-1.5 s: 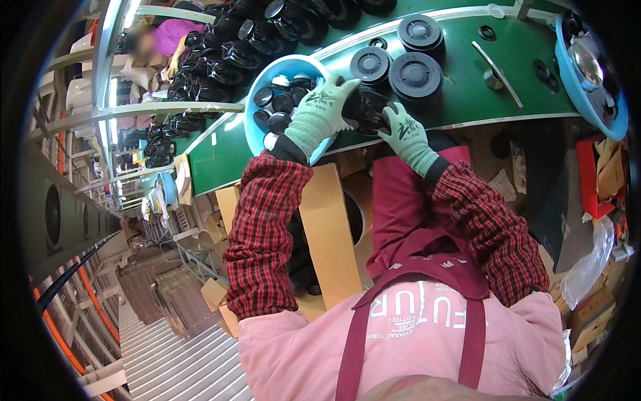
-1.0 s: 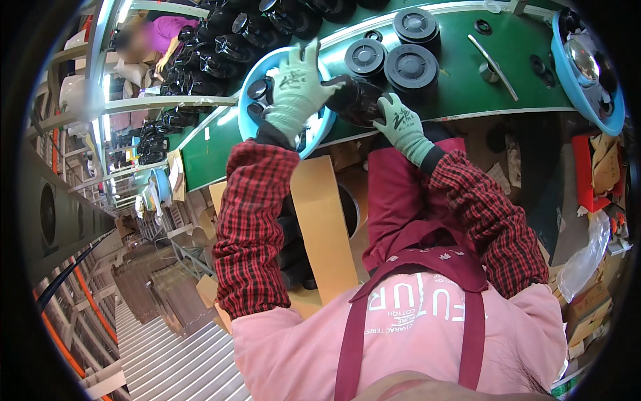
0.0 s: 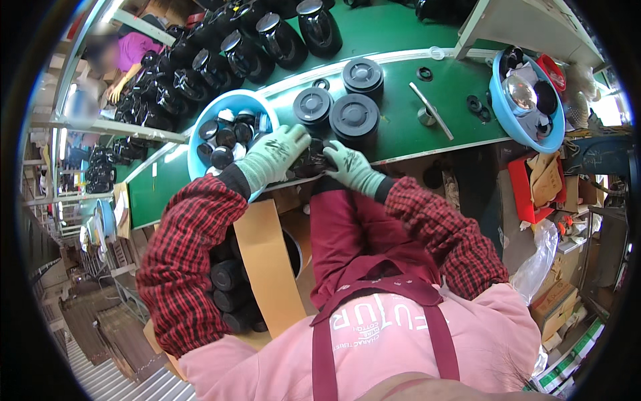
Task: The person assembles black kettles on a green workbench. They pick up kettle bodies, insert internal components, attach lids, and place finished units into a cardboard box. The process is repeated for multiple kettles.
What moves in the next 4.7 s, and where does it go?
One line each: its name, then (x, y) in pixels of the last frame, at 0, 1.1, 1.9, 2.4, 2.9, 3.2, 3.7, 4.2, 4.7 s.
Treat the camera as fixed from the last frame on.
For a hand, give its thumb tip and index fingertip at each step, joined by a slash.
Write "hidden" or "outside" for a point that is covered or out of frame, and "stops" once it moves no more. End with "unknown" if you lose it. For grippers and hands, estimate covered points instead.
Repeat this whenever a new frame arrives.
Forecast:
glossy black kettle: (311, 158) (369, 24) (346, 32) stops
round black kettle lid: (302, 148) outside outside stops
glossy black kettle: (437, 8) (437, 8) (427, 18) (384, 179) (406, 215) (406, 222) (397, 211) (344, 235) (316, 227)
left hand: (293, 172)/(305, 142) (327, 207)/(332, 197) (335, 192)/(333, 174) (345, 225)/(336, 191) (349, 263)/(341, 223) (348, 260)/(346, 224) (336, 245)/(353, 222) (335, 251)/(327, 227) (296, 243)/(300, 224)
right hand: (327, 173)/(325, 153) (372, 14)/(380, 21) (461, 47)/(462, 27) (440, 203)/(426, 171) (454, 212)/(440, 198) (459, 223)/(451, 202) (459, 224)/(456, 196) (397, 210)/(377, 182) (344, 148)/(343, 96)

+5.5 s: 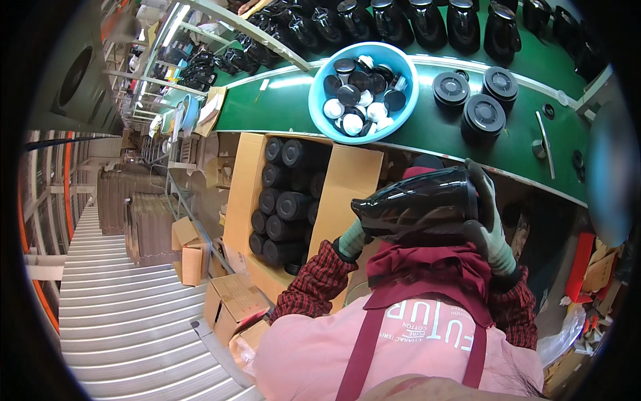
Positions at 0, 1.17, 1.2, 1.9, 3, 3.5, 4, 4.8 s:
glossy black kettle: (419, 206) (409, 207) (413, 208) (394, 196) (420, 200) (430, 204) (436, 210) (430, 198)
round black base cap: (474, 200) (468, 206) (476, 214) (495, 203) (479, 202) (494, 207) (493, 206) (498, 202)
left hand: (391, 221)/(397, 200) (382, 199)/(388, 184) (382, 197)/(389, 183) (378, 210)/(386, 186) (380, 197)/(386, 180) (382, 201)/(391, 188) (409, 209)/(416, 190) (377, 191)/(383, 177)
right hand: (473, 222)/(471, 165) (475, 196)/(462, 173) (472, 199)/(463, 178) (515, 191)/(503, 154) (480, 202)/(468, 173) (495, 227)/(494, 164) (490, 193)/(468, 175) (500, 195)/(488, 162)

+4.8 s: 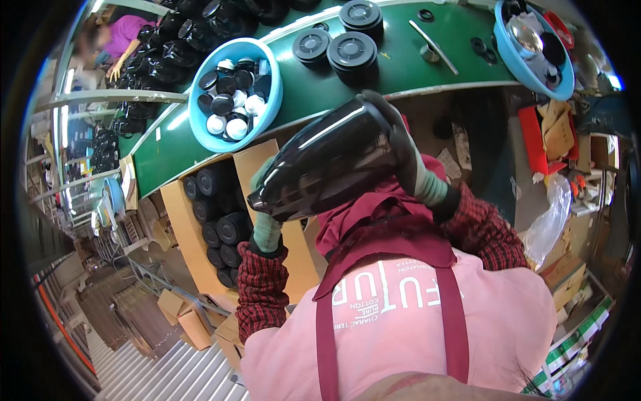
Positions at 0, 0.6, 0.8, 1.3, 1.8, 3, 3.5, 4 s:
glossy black kettle: (325, 160) (355, 154) (382, 136) (387, 163) (360, 153) (362, 176) stops
round black base cap: (389, 128) (409, 142) (400, 140) (378, 137) (355, 134) (346, 165) stops
metal T-handle wrench: (432, 49) (432, 49) (432, 49) (432, 49) (432, 49) (358, 125) (356, 135) (351, 141)
left hand: (278, 181)/(278, 165) (321, 172)/(307, 124) (359, 184)/(325, 125) (393, 210)/(376, 186) (365, 190)/(328, 149) (348, 129)/(344, 107) (352, 138)/(347, 130) (348, 145)/(351, 137)
right hand: (388, 120)/(364, 94) (382, 132)/(369, 120) (384, 138)/(370, 120) (400, 147)/(380, 134) (365, 143)/(350, 115) (384, 122)/(371, 106) (381, 138)/(361, 118) (377, 108)/(375, 127)

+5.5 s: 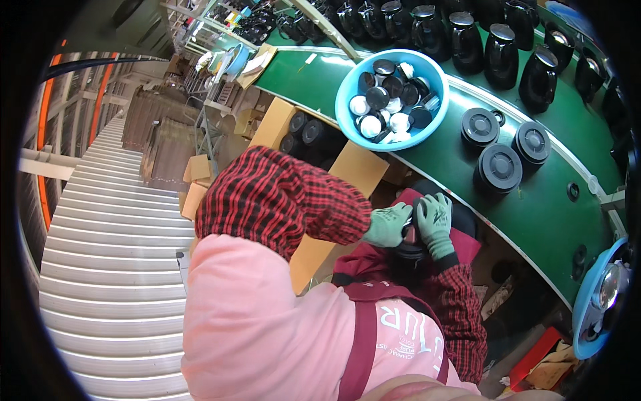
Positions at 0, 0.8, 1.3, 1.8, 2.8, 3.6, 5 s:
glossy black kettle: (407, 261) (407, 261) (407, 261) (407, 261) (407, 261) (407, 261) (433, 191)
metal T-handle wrench: (410, 227) (423, 244) (425, 244) (432, 242) hidden (393, 231) (549, 225)
left hand: (402, 235)/(406, 217) (406, 252)/(430, 241) (429, 244)/(437, 244) (427, 220)/(454, 220) (368, 232)/(383, 229) (382, 233)/(390, 219) (407, 187)/(427, 177)
right hand: (415, 206)/(419, 204) (433, 264)/(449, 266) (416, 257)/(425, 262) (470, 234)/(471, 225) (385, 187)/(385, 178) (396, 203)/(400, 204) (448, 230)/(463, 211)

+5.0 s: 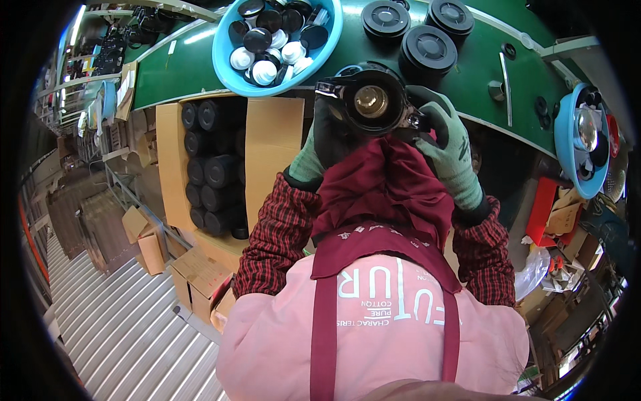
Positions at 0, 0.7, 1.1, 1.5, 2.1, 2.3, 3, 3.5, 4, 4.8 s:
glossy black kettle: (372, 102) (377, 112) (373, 102) (359, 62) (373, 52) (374, 56) (372, 54) (367, 52) (369, 63) (455, 19)
round black kettle lid: hidden hidden hidden (293, 31) (357, 42) (361, 46) (360, 37) (357, 34) (366, 51) (525, 41)
left hand: (337, 112)/(352, 92) (374, 155)/(369, 115) (369, 146)/(358, 107) (309, 46)/(298, 21) (352, 62)/(359, 23) (355, 69)/(362, 25) (357, 62)/(353, 19) (346, 58)/(367, 12) (335, 63)/(370, 50) (371, 157)/(379, 118)
right hand: (409, 136)/(415, 109) (417, 153)/(431, 131) (416, 150)/(418, 123) (381, 102)/(387, 84) (370, 92)/(383, 79) (367, 91)/(380, 79) (364, 87)/(377, 74) (363, 85)/(376, 72) (365, 88)/(376, 70) (480, 65)/(474, 56)

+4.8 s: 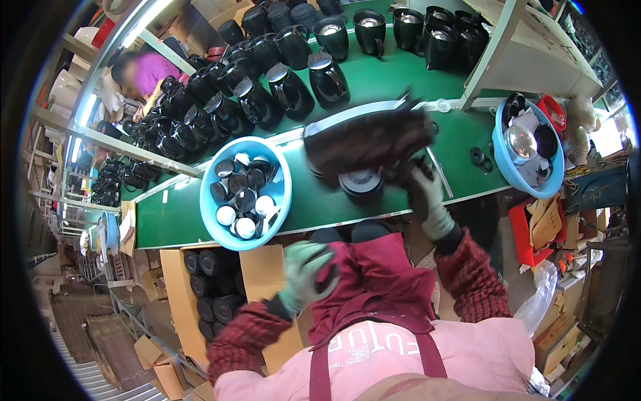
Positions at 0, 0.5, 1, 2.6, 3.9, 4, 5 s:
glossy black kettle: (369, 142) (364, 80) stops
round black kettle lid: (426, 125) (361, 61) (358, 56) stops
glossy black kettle: (370, 32) (370, 32) (336, 23) (332, 297) (318, 290) stops
round black base cap: (361, 179) (361, 179) (361, 179) (375, 268) (369, 252) (369, 254) (377, 248)
left hand: (342, 277)/(336, 248) (326, 239)/(320, 220) (340, 268)/(343, 254) (318, 296)/(326, 275) (295, 296)/(299, 274) (294, 296)/(297, 273) (306, 294)/(309, 266)
right hand: (405, 165)/(399, 159) (374, 83)/(383, 81) (347, 29)/(350, 11) (372, 293)/(357, 269) (366, 307)/(356, 240) (368, 308)/(357, 238) (370, 291)/(363, 237)

